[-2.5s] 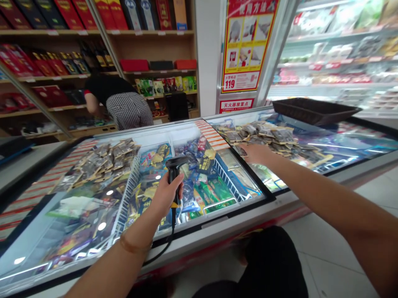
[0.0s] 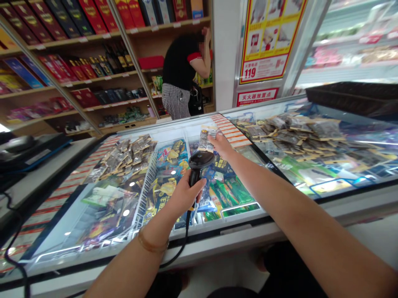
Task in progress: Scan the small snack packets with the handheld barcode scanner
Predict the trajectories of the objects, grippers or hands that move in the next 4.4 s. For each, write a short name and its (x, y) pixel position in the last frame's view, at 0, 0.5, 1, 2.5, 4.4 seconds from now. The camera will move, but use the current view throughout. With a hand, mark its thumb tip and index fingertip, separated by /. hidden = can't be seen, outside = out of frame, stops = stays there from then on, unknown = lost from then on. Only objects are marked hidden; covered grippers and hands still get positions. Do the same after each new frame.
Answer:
black handheld barcode scanner: (197, 170) (156, 169) (90, 200) (189, 165) (197, 166)
left hand: (209, 179)/(201, 180) (169, 170)/(164, 176) (107, 198)/(107, 206) (202, 167)/(194, 171) (209, 174)/(200, 175)
right hand: (206, 135)/(206, 138) (198, 141)/(198, 140) unknown

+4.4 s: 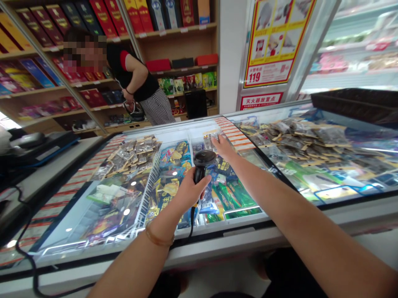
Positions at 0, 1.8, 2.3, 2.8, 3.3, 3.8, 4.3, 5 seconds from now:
black handheld barcode scanner: (201, 167) (186, 164) (184, 166) (188, 168) (196, 169) (195, 168) (188, 173) (72, 202)
small clear snack packet with tan edges: hidden hidden (255, 136) (202, 139) (198, 142) (198, 142) (199, 144) (129, 148)
left hand: (213, 176)/(204, 176) (199, 165)/(192, 170) (198, 168)/(190, 171) (202, 171)/(194, 174) (206, 180)/(199, 177) (207, 180)/(198, 178) (200, 173)/(193, 178) (92, 197)/(91, 206)
right hand: (210, 137)/(209, 139) (237, 137)/(237, 133) (250, 135)/(257, 134) (201, 136)/(203, 135) (197, 139)/(197, 140) (196, 140)/(196, 140) (201, 140)/(201, 142) (130, 147)/(130, 138)

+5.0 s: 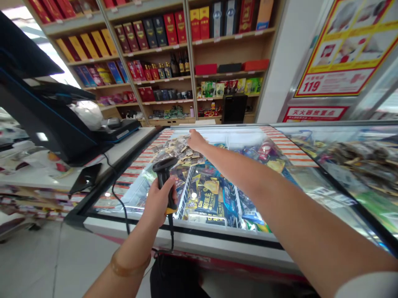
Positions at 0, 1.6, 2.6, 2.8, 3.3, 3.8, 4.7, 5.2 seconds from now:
black handheld barcode scanner: (164, 175) (252, 168) (256, 169) (259, 169) (259, 169) (260, 170) (157, 172) (210, 164)
small clear snack packet with tan edges: hidden (276, 131) (258, 145) (256, 144) (255, 145) (253, 145) (191, 134) hidden
left hand: (179, 175)/(171, 182) (268, 172)/(255, 174) (271, 176)/(258, 178) (274, 181)/(261, 178) (274, 182)/(262, 177) (274, 183)/(261, 178) (172, 175)/(165, 180) (226, 171)/(214, 173)
right hand: (187, 140)/(187, 132) (267, 131)/(274, 136) (256, 142)/(252, 141) (255, 143)/(251, 143) (253, 143)/(250, 145) (253, 147)/(249, 145) (193, 131)/(193, 129) (238, 137)/(236, 136)

